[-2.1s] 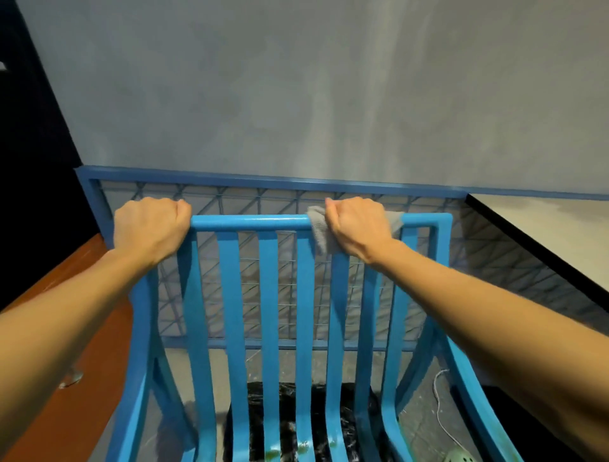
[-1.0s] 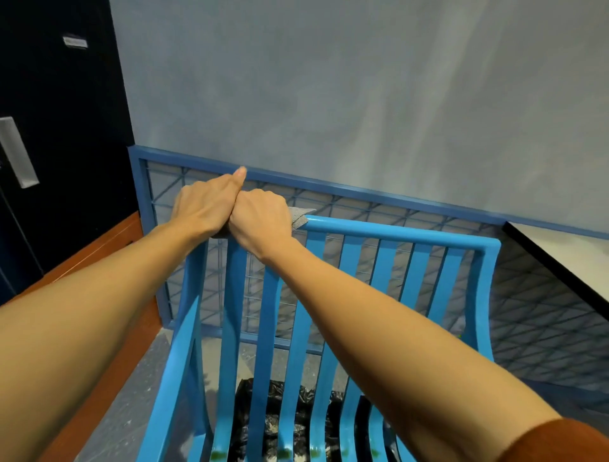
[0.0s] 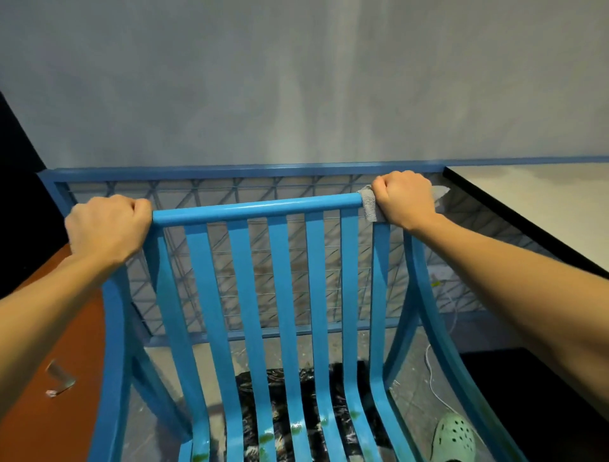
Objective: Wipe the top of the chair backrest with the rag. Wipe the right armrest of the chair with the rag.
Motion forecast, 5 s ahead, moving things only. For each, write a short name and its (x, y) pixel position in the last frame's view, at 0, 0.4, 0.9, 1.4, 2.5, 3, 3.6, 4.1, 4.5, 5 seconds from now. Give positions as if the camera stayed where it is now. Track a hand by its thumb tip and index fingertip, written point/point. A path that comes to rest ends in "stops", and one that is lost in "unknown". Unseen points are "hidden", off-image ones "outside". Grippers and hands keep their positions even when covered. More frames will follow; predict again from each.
grey rag: (379, 203) (301, 213) (199, 214) (231, 221) (256, 210) (177, 212) (86, 230) (104, 366) outside outside
left hand: (137, 203)/(127, 227) (130, 199)/(121, 213) (113, 168)/(136, 194) (128, 197)/(125, 223) (126, 174)/(155, 211) (54, 232)/(104, 250) (23, 229)/(84, 241) (35, 311)/(98, 320) outside outside
right hand: (380, 179)/(391, 200) (304, 186)/(313, 200) (122, 229)/(124, 204) (219, 202)/(236, 207) (178, 198)/(197, 210) (110, 228)/(76, 199) (121, 232)/(90, 210) (102, 406)/(83, 375) outside outside

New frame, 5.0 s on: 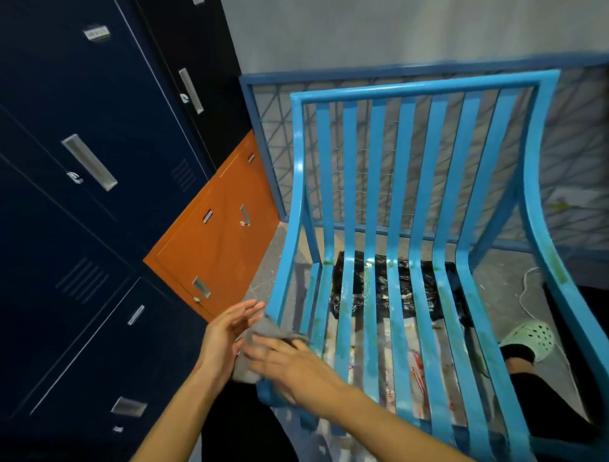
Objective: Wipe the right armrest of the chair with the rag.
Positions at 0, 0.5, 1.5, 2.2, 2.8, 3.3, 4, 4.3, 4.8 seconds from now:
grey rag: (264, 341) (391, 300) (558, 297) (594, 330) (527, 228) (525, 231) (554, 279) (522, 225) (547, 285)
left hand: (243, 312)/(258, 305) (354, 296)/(364, 285) (536, 340)/(543, 329) (534, 334)/(544, 332) (517, 302)/(525, 302) (520, 304)/(527, 303) (540, 299)/(545, 289) (571, 327)/(563, 317) outside/(607, 392)
right hand: (272, 373)/(245, 359) (398, 290)/(386, 287) (545, 322)/(559, 288) (575, 366)/(583, 325) (523, 244)/(548, 212) (532, 252)/(544, 218) (550, 296)/(571, 259) (520, 237)/(548, 217) (534, 292)/(533, 300)

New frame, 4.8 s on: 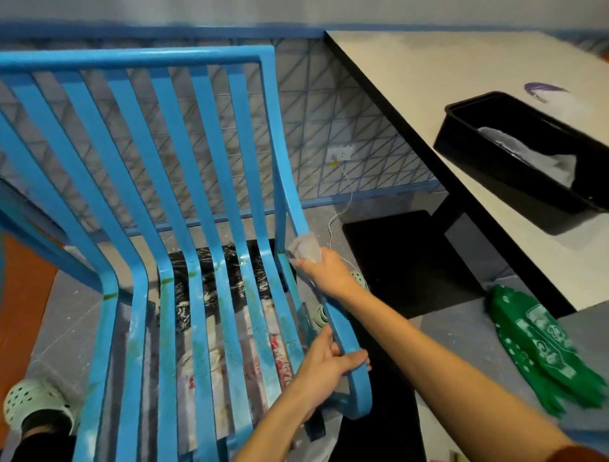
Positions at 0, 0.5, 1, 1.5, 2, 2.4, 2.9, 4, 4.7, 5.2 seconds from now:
grey rag: (304, 250) (322, 304) (284, 191) (310, 269) (313, 267) (282, 173) (303, 237) (270, 136) (221, 56) (250, 59)
left hand: (365, 355)/(353, 326) (313, 353)/(317, 340) (335, 350)/(348, 341) (335, 372)/(343, 365) (320, 334)/(326, 320) (304, 270)/(305, 258) (284, 294)/(288, 286) (227, 75)/(231, 56) outside/(156, 21) (128, 32)/(134, 44)
right hand: (295, 261)/(300, 266) (310, 301)/(317, 298) (274, 201)/(281, 205) (304, 282)/(310, 280) (306, 272)/(314, 273) (283, 159)/(279, 182) (299, 238)/(298, 243) (265, 145)/(287, 110) (151, 44)/(177, 59) (250, 56)/(250, 56)

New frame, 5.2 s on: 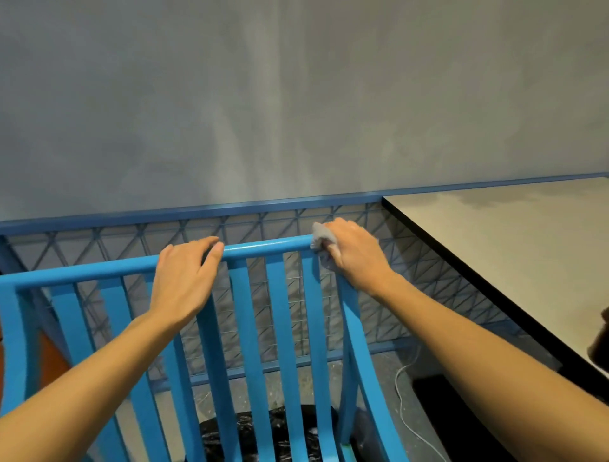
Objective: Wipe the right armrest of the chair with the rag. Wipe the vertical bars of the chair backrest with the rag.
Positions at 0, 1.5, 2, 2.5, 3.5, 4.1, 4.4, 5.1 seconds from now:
grey rag: (324, 242) (335, 255) (366, 386) outside outside outside outside outside
left hand: (218, 239)/(220, 243) (228, 257)/(217, 240) (297, 371)/(285, 312) outside outside outside outside outside
right hand: (325, 241)/(324, 238) (335, 277)/(325, 252) (374, 435)/(356, 396) outside outside outside outside outside

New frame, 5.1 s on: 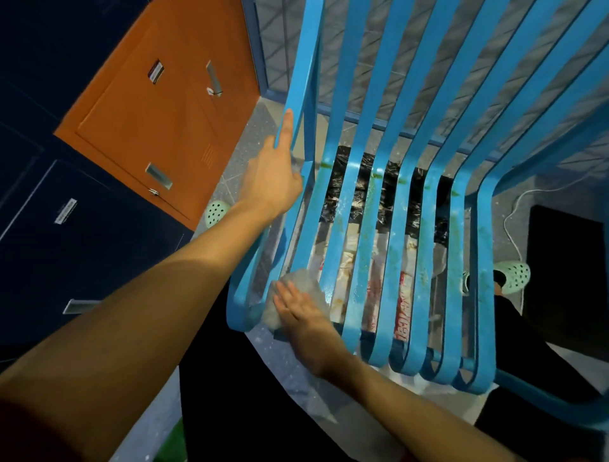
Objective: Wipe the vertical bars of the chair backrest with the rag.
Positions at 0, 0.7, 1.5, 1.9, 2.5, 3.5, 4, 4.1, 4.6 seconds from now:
grey rag: (297, 293) (290, 291) (290, 305) (258, 305) (256, 306) (252, 307) (252, 290) (250, 303) (297, 261)
left hand: (293, 167)/(285, 103) (288, 192)/(271, 131) (282, 188)/(270, 130) (282, 187)/(271, 129) (284, 185)/(271, 128) (284, 187)/(272, 127) (283, 187)/(272, 128) (282, 188)/(272, 127) (281, 192)/(271, 127)
right hand: (285, 324)/(277, 289) (288, 306)/(277, 279) (289, 326)/(271, 297) (264, 296)/(271, 307) (259, 302)/(263, 317) (250, 302)/(255, 297) (251, 285)/(255, 281) (250, 306)/(250, 296) (300, 275)/(296, 273)

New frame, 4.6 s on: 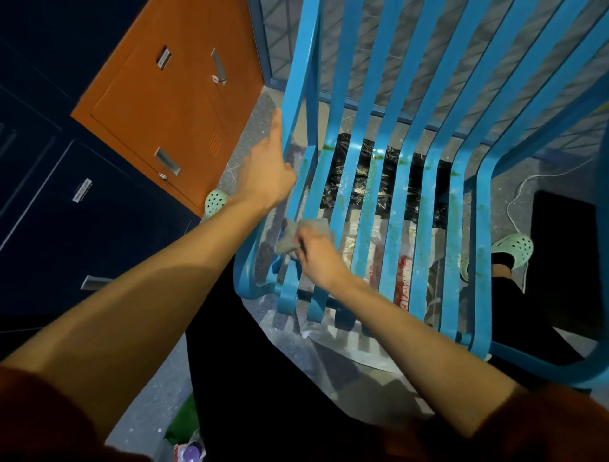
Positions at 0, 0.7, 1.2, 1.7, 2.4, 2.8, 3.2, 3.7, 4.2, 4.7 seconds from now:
grey rag: (300, 235) (306, 233) (310, 208) (317, 191) (317, 184) (329, 143) (331, 130) (330, 139) (314, 187) (305, 216)
left hand: (283, 166)/(273, 103) (288, 145)/(277, 81) (288, 131)/(275, 69) (291, 109)/(283, 81) (294, 113)/(289, 82) stops
right hand: (303, 249)/(299, 246) (301, 250)/(292, 242) (311, 225)/(303, 217) (309, 209)/(303, 195) (319, 204)/(307, 192) (325, 164)/(317, 154) (334, 145)/(318, 144) (326, 157)/(316, 155) (317, 207)/(301, 195) (304, 231)/(294, 229)

